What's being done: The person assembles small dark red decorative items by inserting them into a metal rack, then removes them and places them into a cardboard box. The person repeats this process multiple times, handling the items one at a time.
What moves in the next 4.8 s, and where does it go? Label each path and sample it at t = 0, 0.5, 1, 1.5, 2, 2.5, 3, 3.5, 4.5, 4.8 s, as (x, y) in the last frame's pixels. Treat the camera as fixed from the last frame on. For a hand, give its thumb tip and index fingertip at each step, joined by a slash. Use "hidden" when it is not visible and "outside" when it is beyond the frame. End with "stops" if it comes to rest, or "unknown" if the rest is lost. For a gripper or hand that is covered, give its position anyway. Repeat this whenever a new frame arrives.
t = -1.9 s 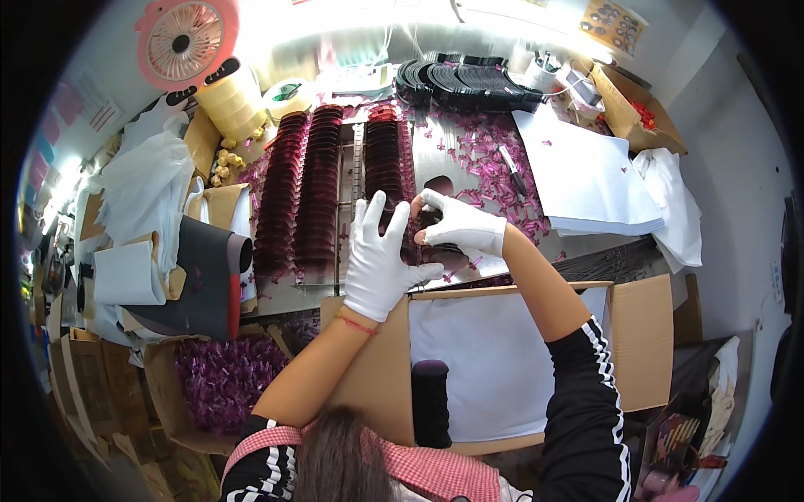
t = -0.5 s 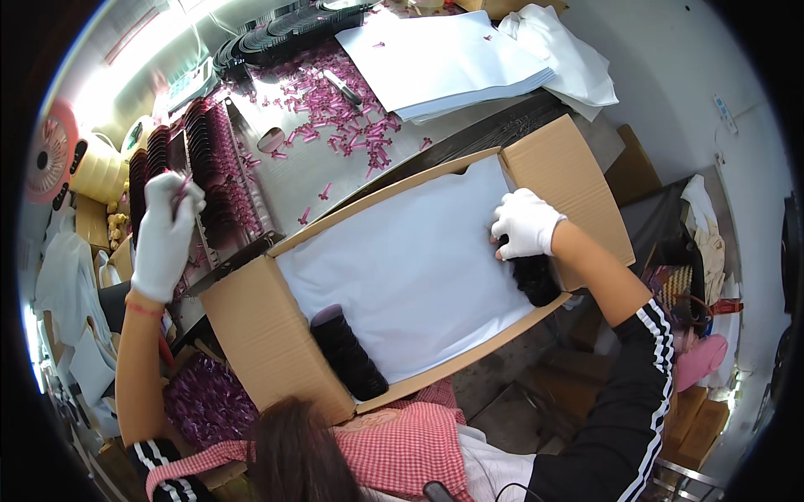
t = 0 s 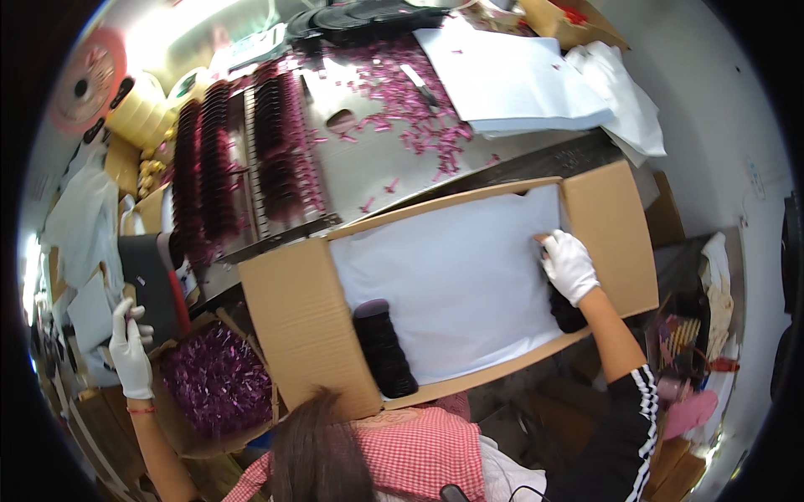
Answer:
metal rack: (251, 166) (251, 166) (251, 166) (251, 166) (251, 166) (251, 166) (251, 166) (247, 140) (249, 154) (242, 154)
single dark red lens: (340, 120) (343, 119) (332, 123) (382, 107) (549, 248) (552, 254) hidden hidden hidden hidden
stack of dark red lenses: (217, 163) (217, 163) (217, 163) (217, 163) (217, 163) (217, 163) (217, 163) (242, 136) (285, 118) (287, 125)
stack of dark red lenses: (187, 178) (187, 178) (187, 178) (187, 178) (187, 178) (187, 178) (187, 178) (170, 188) stops
stack of dark red lenses: (276, 144) (276, 144) (276, 144) (276, 144) (276, 144) (276, 144) (276, 144) (269, 116) (249, 95) (239, 89)
left hand: (130, 319)/(129, 297) (177, 389)/(177, 396) (221, 363)/(213, 363) (391, 307)/(379, 307) (394, 303)/(373, 306) (334, 311)/(332, 283) (243, 243)/(215, 227) (275, 210)/(280, 208) (279, 208)/(289, 204) (278, 212)/(288, 204)
right hand: (544, 255)/(539, 237) (374, 128)/(358, 114) (351, 120)/(346, 107) (382, 100)/(379, 91) (548, 239)/(552, 240) (546, 245)/(557, 248) (306, 255)/(301, 208) (274, 132)/(276, 127) (245, 65)/(263, 49) (223, 68)/(226, 61)

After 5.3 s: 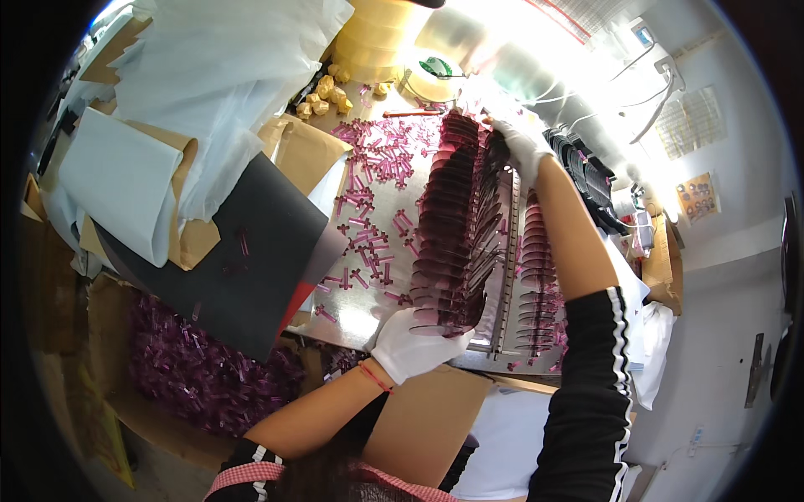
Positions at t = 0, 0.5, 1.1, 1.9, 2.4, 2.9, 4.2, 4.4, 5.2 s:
metal rack: (502, 248) (506, 253) (504, 247) (502, 246) (493, 254) (497, 259) (482, 250) (498, 260) (518, 268)
stack of dark red lenses: (486, 213) (495, 223) (490, 260) (483, 305) (567, 410) (562, 437) hidden hidden (566, 432)
stack of dark red lenses: (446, 216) (454, 221) (449, 224) (446, 213) (440, 215) (449, 215) (427, 212) (447, 234) (455, 239)
stack of dark red lenses: (538, 257) (541, 276) (544, 240) (542, 245) (534, 267) (533, 264) (535, 226) (549, 230) (555, 268)
single dark red lens: hidden hidden hidden hidden (455, 296) (455, 296) hidden hidden (456, 347)
single dark red lens: hidden hidden hidden (482, 218) (482, 218) (482, 218) (464, 204) (467, 204) (506, 387)
left hand: (470, 330)/(468, 314) (470, 335)/(466, 320) (471, 323)/(460, 314) (460, 310)/(444, 303) (435, 294)/(434, 294) (415, 294)/(416, 291) (418, 279)/(447, 272) (442, 269)/(439, 270) (441, 365)/(444, 359)
right hand: (488, 120)/(480, 118) (487, 173)/(489, 162) (482, 229)/(476, 223) (461, 324)/(458, 290) (560, 418)/(548, 404) (553, 436)/(553, 429) (457, 213)/(465, 194) (467, 205)/(467, 199) (490, 403)/(519, 345)

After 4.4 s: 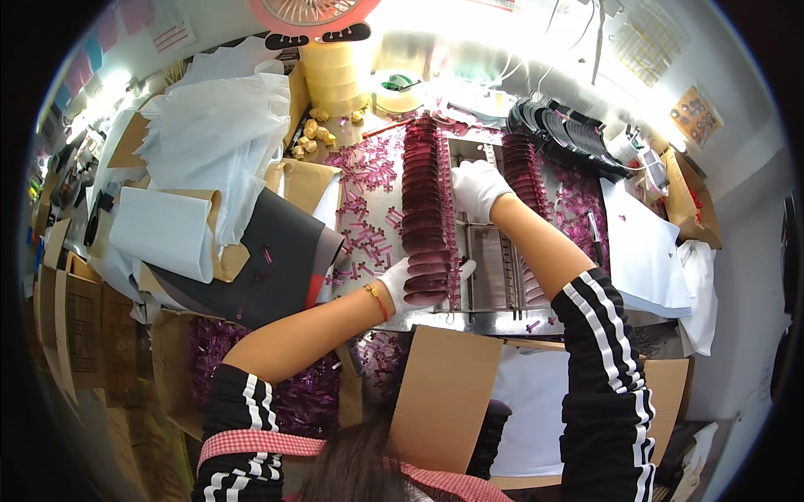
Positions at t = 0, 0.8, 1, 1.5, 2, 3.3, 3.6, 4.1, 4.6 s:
metal rack: (480, 226) (502, 229) stops
stack of dark red lenses: (423, 213) (432, 215) (432, 215) (432, 215) (432, 215) (449, 197) (447, 197) (452, 206) (466, 217)
stack of dark red lenses: (524, 188) (542, 222) stops
single dark red lens: hidden (449, 305) (507, 341) (616, 380) (611, 375) hidden hidden hidden hidden
single dark red lens: (459, 191) (496, 333) (522, 354) (619, 389) (613, 382) hidden hidden hidden hidden
left hand: (439, 248)/(433, 248) (433, 321)/(439, 317) (487, 358)/(497, 351) (481, 413)/(496, 395) (403, 363)/(420, 342) (451, 200)/(407, 160) (455, 204)/(410, 162) (466, 174)/(404, 138) (476, 140)/(415, 110)
right hand: (458, 191)/(458, 186) (488, 353)/(506, 294) (505, 362)/(515, 337) (622, 387)/(622, 380) (604, 378)/(609, 376) (450, 288)/(472, 260) (452, 261)/(479, 228) (452, 271)/(469, 233) (465, 277)/(481, 239)

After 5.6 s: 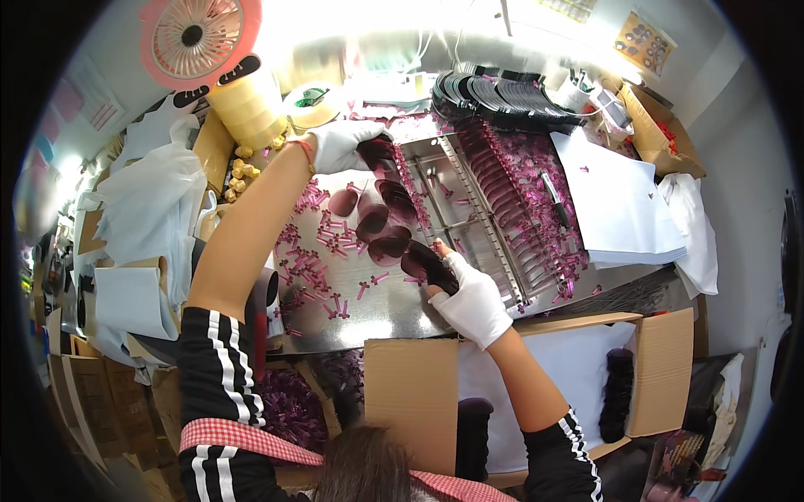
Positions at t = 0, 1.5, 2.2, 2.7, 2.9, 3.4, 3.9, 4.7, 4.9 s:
metal rack: (462, 216) (462, 216) (462, 216) (462, 216) (462, 216) (462, 216) (459, 211) (467, 228) (474, 229)
stack of dark red lenses: (402, 220) (462, 295) (482, 401) (467, 382) (471, 391) (467, 405) stops
stack of dark red lenses: (501, 201) (501, 201) (501, 201) (501, 201) (501, 201) (518, 211) (519, 192) (495, 202) (487, 201)
left hand: (382, 125)/(395, 136) (463, 316)/(467, 291) (479, 415)/(490, 396) (510, 374)/(486, 366) (510, 380)/(497, 354) (531, 210)/(536, 223) (535, 203)/(481, 179) (495, 122)/(457, 104) (489, 114)/(468, 102)
right hand: (430, 289)/(439, 242) (440, 295)/(483, 233) (518, 379)/(496, 367) (483, 384)/(486, 359) (470, 395)/(487, 364) (461, 306)/(471, 271) (431, 294)/(425, 281) (424, 323)/(440, 315) (426, 330)/(444, 322)

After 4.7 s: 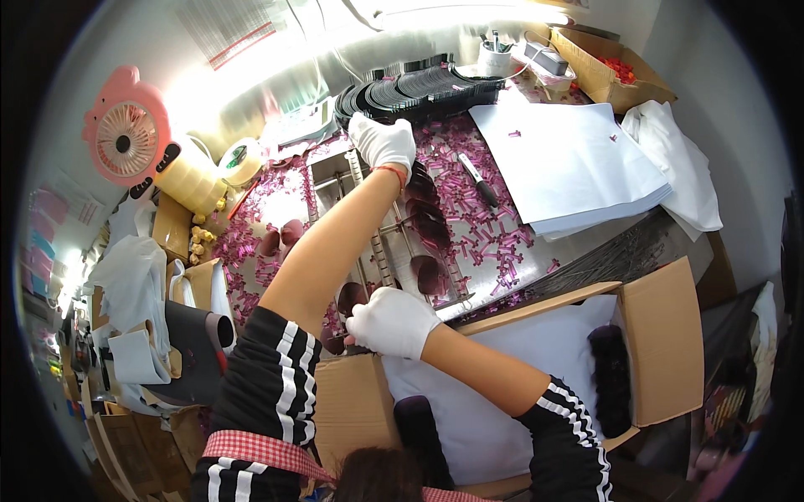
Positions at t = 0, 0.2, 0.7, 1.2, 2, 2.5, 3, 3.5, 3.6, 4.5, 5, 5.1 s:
metal rack: (374, 238) (378, 238) (367, 237) (367, 237) (367, 237) (367, 237) (367, 237) (372, 232) (370, 234) (265, 310) (186, 426) (180, 440)
stack of dark red lenses: (423, 201) (419, 202) (411, 203) (408, 200) (452, 262) (369, 361) (251, 429) (383, 424) (418, 405) (408, 424) stops
thin metal rod: hidden hidden hidden hidden hidden hidden hidden hidden hidden (324, 422) (251, 446) (274, 439)
thin metal rod: hidden hidden hidden hidden hidden hidden hidden hidden hidden (172, 165) (141, 372) (144, 394)
left hand: (399, 120)/(361, 116) (395, 114)/(374, 110) (395, 117)/(389, 122) (403, 142)/(410, 144) (451, 274)/(459, 258) (383, 382)/(386, 339) (258, 432)/(236, 409) (387, 432)/(392, 410) (420, 414)/(429, 392) (284, 364)/(132, 363) (196, 437)/(141, 408) (194, 443)/(147, 408)
right hand: (356, 339)/(373, 329) (356, 346)/(377, 335) (366, 337)/(379, 326) (447, 269)/(453, 227) (453, 254)/(469, 212) (366, 357)/(374, 326) (253, 436)/(271, 421) (378, 280)/(398, 237) (392, 287)/(402, 239) (488, 334)/(381, 328) (331, 452)/(355, 451) (358, 423)/(364, 426)

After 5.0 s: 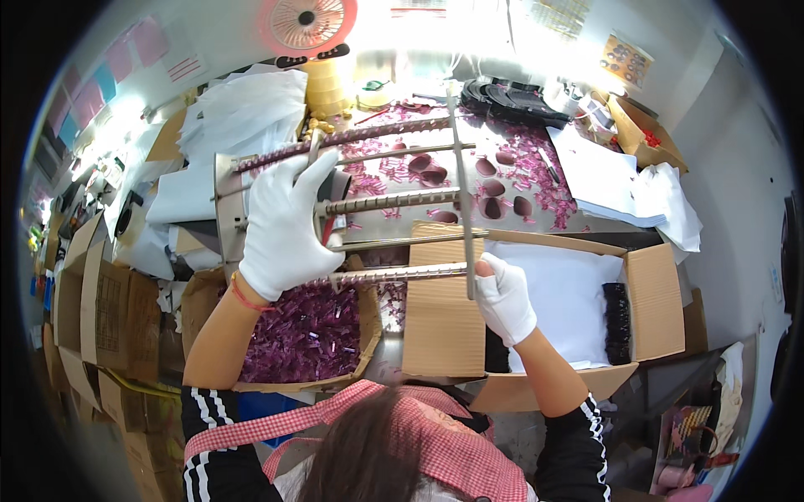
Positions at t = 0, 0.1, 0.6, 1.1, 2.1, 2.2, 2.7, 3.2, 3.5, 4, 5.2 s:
metal rack: (345, 205) (296, 234) (279, 290) (259, 310) (237, 297) (272, 271) (341, 260) (283, 294) (248, 303) (258, 289) (505, 81)
thin metal rod: (364, 272) (378, 281) (430, 314) (526, 245) hidden hidden hidden hidden hidden hidden hidden
thin metal rod: (339, 137) (282, 175) (281, 231) (514, 235) hidden hidden hidden hidden hidden hidden hidden
left hand: (328, 231)/(334, 154) (286, 260)/(278, 188) (267, 317)/(262, 255) (245, 341)/(231, 278) (247, 319)/(218, 271) (269, 318)/(225, 261) (341, 292)/(340, 222) (306, 312)/(315, 253) (266, 319)/(251, 259) (269, 308)/(250, 248) (347, 173)/(344, 137)
right hand: (474, 263)/(479, 279) (494, 249)/(491, 258) (378, 200)/(378, 214) (619, 170)/(615, 179) (713, 279)/(716, 279) (708, 272)/(711, 271) (631, 182)/(629, 164) (320, 203)/(323, 198) (323, 312)/(309, 297) (367, 310)/(367, 307) (645, 42)/(638, 2)

